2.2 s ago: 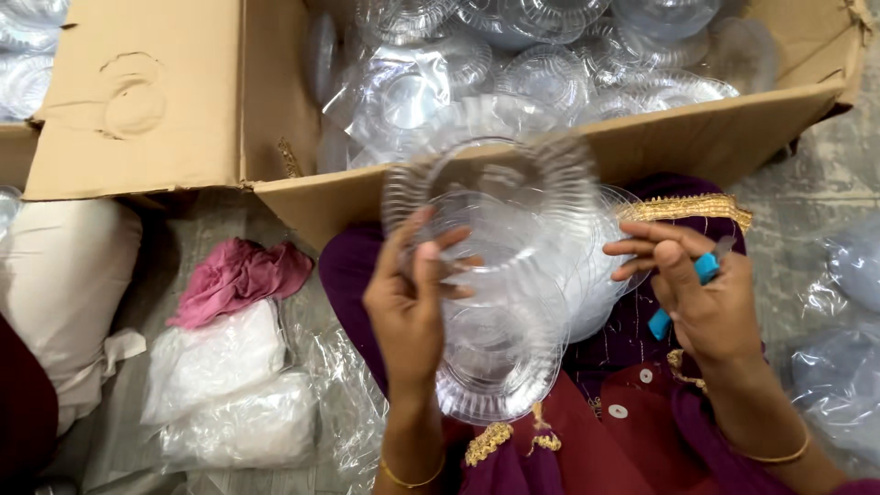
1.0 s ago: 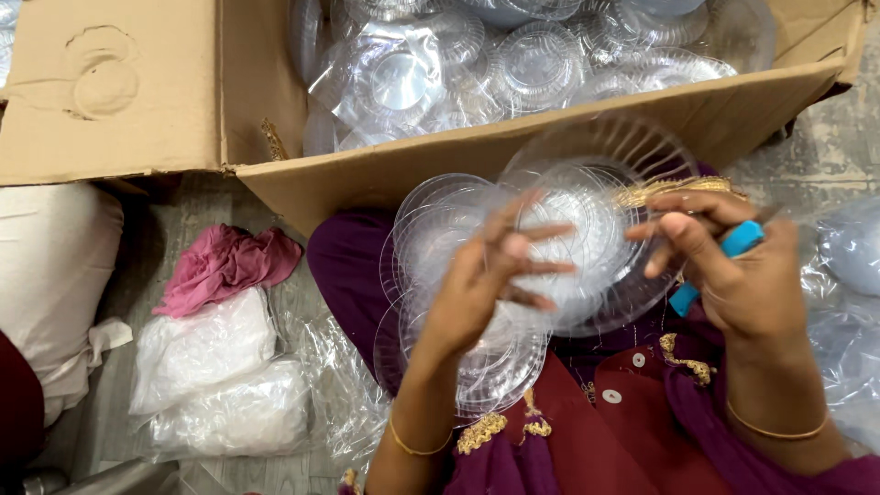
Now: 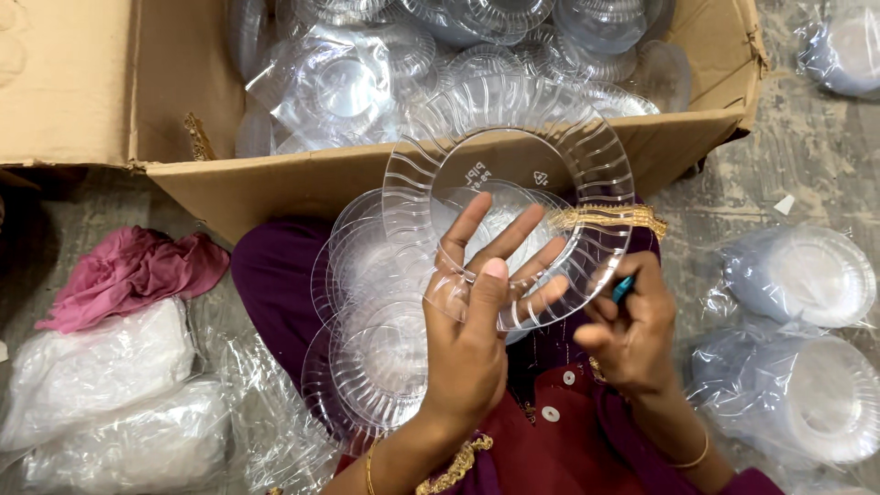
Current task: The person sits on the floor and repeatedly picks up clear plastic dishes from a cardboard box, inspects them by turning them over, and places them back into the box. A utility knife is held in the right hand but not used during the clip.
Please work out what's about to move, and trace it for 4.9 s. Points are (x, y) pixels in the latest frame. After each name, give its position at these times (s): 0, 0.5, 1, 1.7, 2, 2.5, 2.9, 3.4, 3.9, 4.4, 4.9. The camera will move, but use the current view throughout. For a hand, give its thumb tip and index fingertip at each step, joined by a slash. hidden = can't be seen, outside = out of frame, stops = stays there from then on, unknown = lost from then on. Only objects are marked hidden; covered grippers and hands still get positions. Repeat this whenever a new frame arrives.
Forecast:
blue utility knife: (622, 289) (646, 273) (649, 269) (626, 270) (624, 263) (596, 279) (600, 275) (643, 273) (652, 259) (614, 257) (546, 274)
clear plastic plate: (509, 202) (540, 210) (543, 206) (526, 200) (521, 199) (509, 193) (512, 195) (507, 200) (529, 228) (411, 355) hidden
loose pile of clear plastic plates: (419, 289) (419, 289) (419, 289) (419, 289) (419, 289) (419, 289) (419, 289) (419, 289) (419, 289) (431, 290) (449, 275)
left hand: (493, 257)/(485, 201) (519, 263)/(523, 215) (522, 258)/(527, 213) (513, 257)/(513, 208) (510, 253)/(510, 206) (507, 249)/(503, 205) (506, 249)/(500, 204) (484, 245)/(475, 196) (487, 265)/(489, 220) (332, 324)/(321, 292) (404, 334)/(352, 275)
right hand: (582, 320)/(600, 273) (593, 347)/(634, 260) (593, 338)/(636, 264) (582, 322)/(608, 255) (575, 316)/(593, 249) (549, 314)/(584, 238) (555, 308)/(588, 233) (597, 309)/(619, 276) (597, 332)/(633, 263) (574, 253)/(590, 255) (498, 290)/(521, 236)

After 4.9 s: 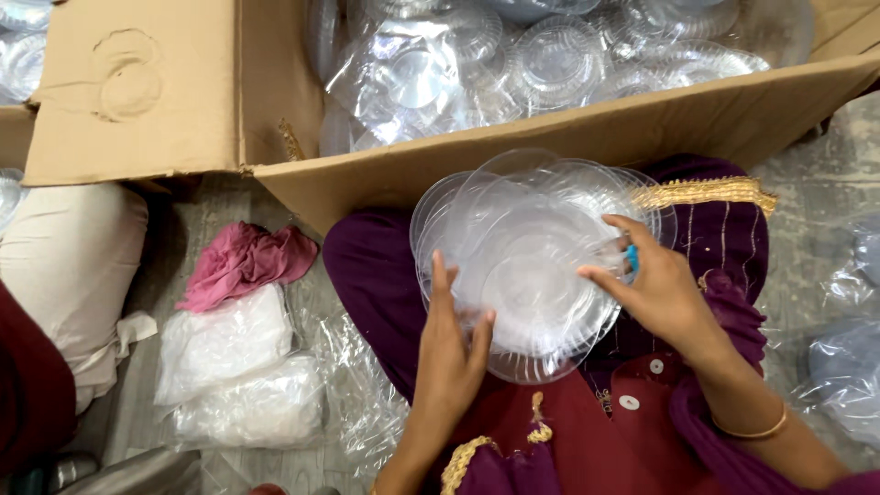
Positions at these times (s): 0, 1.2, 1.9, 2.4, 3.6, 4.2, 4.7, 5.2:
blue utility knife: (631, 257) (801, 274) hidden hidden hidden hidden hidden hidden
loose pile of clear plastic plates: (529, 261) (515, 263) (519, 271) (519, 266) (541, 276) (527, 270) (539, 264) (532, 245)
small stack of clear plastic plates: hidden hidden hidden (615, 322) (757, 277) (711, 295) (736, 294) (617, 362)
left hand: (482, 319)/(431, 262) (430, 251)/(425, 220) (399, 262)/(402, 232) (522, 267)/(548, 244) (530, 200)/(533, 185) (517, 276)/(511, 242) (476, 241)/(472, 230) (550, 305)/(585, 266)
right hand: (578, 275)/(602, 218) (800, 235)/(821, 210) (631, 244)/(643, 218) (699, 269)/(700, 249) (842, 259)/(844, 259) (792, 258)/(811, 249) (819, 267)/(828, 268) (667, 315)/(671, 269)

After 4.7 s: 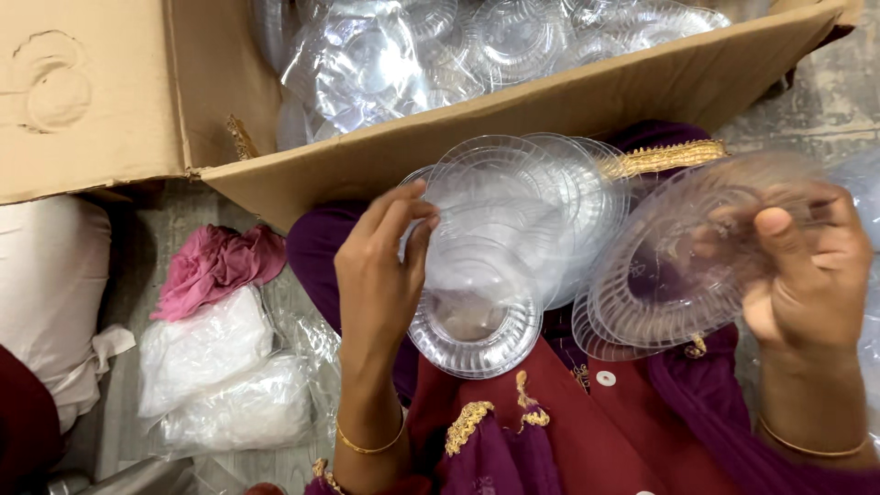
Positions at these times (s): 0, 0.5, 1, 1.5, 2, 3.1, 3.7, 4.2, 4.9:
blue utility knife: hidden hidden hidden hidden hidden hidden (826, 192) (731, 283) (705, 299)
loose pile of clear plastic plates: (502, 241) (493, 224) stops
small stack of clear plastic plates: (694, 254) (576, 332) (506, 344) (537, 352) (501, 350) (512, 347) (580, 350) (607, 352) (608, 358)
clear plastic plate: hidden hidden hidden (564, 343) (586, 177) hidden hidden hidden hidden
left hand: (430, 222)/(425, 212) (497, 281)/(539, 239) (444, 278)/(481, 243) (458, 261)/(530, 244) (411, 262)/(488, 250) (487, 296)/(502, 280) (594, 284)/(619, 276) (640, 277)/(669, 277) (648, 289)/(685, 279)
right hand: (770, 221)/(780, 221) (626, 281)/(629, 235) (646, 241)/(660, 202) (634, 247)/(617, 227) (642, 153)/(635, 148) (686, 232)/(669, 228) (797, 179)/(803, 163) (790, 393)/(739, 301) (761, 411)/(669, 279)

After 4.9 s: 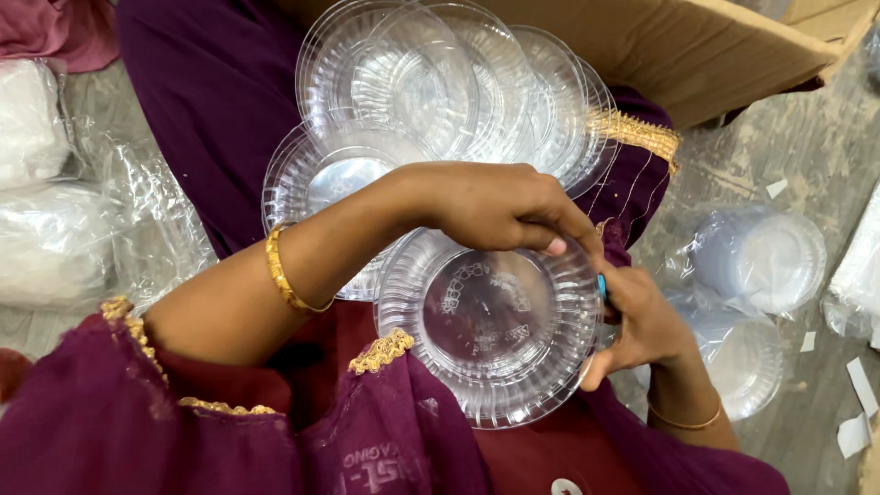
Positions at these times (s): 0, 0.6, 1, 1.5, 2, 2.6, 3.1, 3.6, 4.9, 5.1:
blue utility knife: (601, 286) (590, 314) (589, 330) (567, 351) (634, 273) stops
small stack of clear plastic plates: (488, 313) (476, 327) (471, 326) (455, 319) (435, 267) (507, 249) (566, 234) (528, 255) (616, 266) (571, 255)
left hand: (561, 259)/(595, 261) (531, 260)/(585, 268) (517, 254)/(575, 263) (496, 245)/(554, 242) (426, 180)/(461, 153) (430, 209)/(437, 176) (485, 206)/(496, 188) (468, 177)/(466, 172) (419, 195)/(475, 162) (482, 215)/(500, 214)
right hand: (594, 393)/(569, 257) (570, 398)/(560, 288) (560, 386)/(566, 309) (548, 371)/(547, 327) (636, 243)/(652, 239) (552, 262)/(550, 236) (622, 255)/(634, 228) (576, 255)/(562, 221) (674, 261)/(664, 258) (647, 260)/(642, 242)

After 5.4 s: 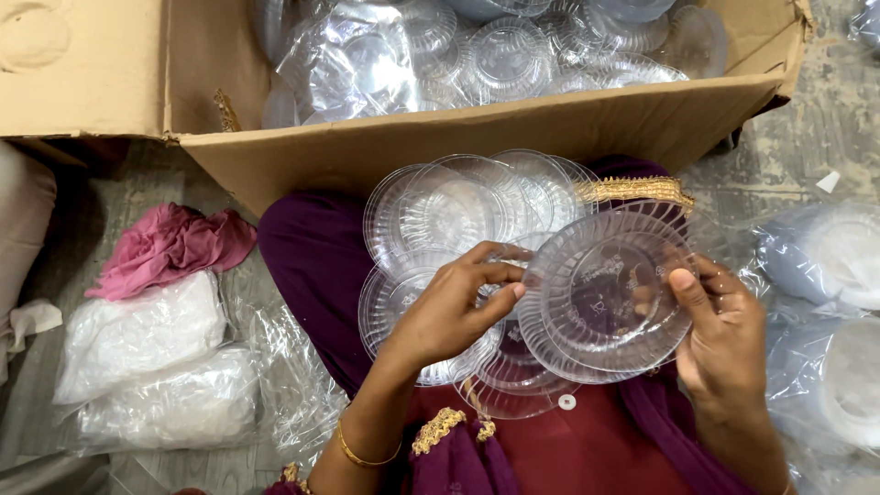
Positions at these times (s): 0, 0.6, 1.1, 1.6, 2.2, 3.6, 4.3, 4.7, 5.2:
small stack of clear plastic plates: (609, 293) (688, 288) (609, 290) (608, 298) (571, 290) (622, 295) (509, 332) (530, 303) (520, 304)
clear plastic plate: (512, 341) (505, 306) (515, 336) (522, 316) (480, 341) (492, 331) hidden hidden hidden
left hand: (524, 289)/(526, 284) (466, 285)/(482, 229) (514, 271)/(538, 273) (502, 276)/(481, 298) (423, 283)/(470, 255) (437, 279)/(458, 239) (457, 279)/(479, 247) (486, 273)/(502, 246) (446, 283)/(473, 266)
right hand: (682, 273)/(675, 255) (767, 267)/(761, 263) (691, 268)/(683, 247) (675, 283)/(664, 264) (646, 280)/(631, 259) (679, 278)/(659, 275) (627, 284)/(616, 258) (547, 292)/(555, 255) (480, 236)/(482, 204)

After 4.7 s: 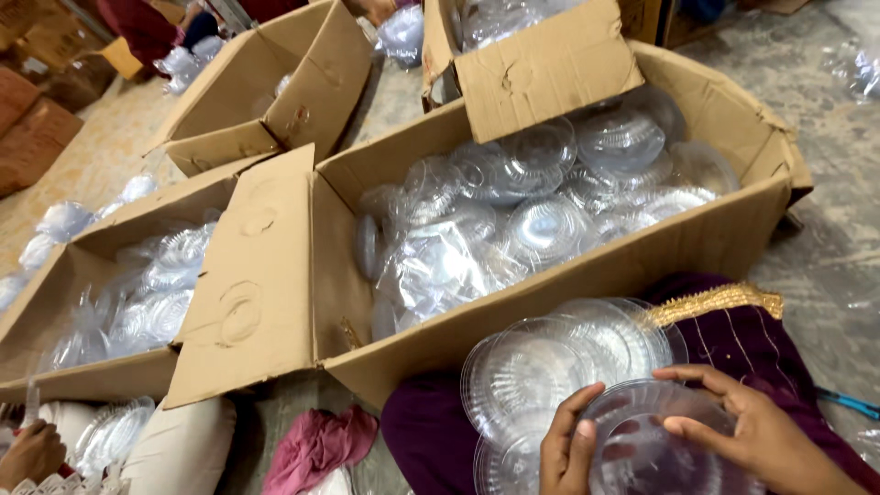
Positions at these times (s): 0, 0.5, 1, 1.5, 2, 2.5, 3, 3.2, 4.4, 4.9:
small stack of clear plastic plates: (653, 447) (639, 451) (623, 455) (605, 459) (583, 431) (600, 448) (607, 450) (593, 450) hidden hidden
clear plastic plate: hidden hidden hidden hidden (609, 313) (621, 304) (638, 264) (678, 227) (633, 272) hidden
left hand: (589, 423)/(598, 390) (551, 443)/(573, 419) unknown
right hand: (669, 429)/(661, 385) (577, 380)/(568, 347) (574, 376)/(557, 346) (640, 378)/(633, 362) (655, 288)/(651, 268) (683, 334)/(669, 323) (662, 288)/(671, 223) (723, 227)/(731, 184) (659, 243)/(658, 225) (608, 323)/(610, 259)

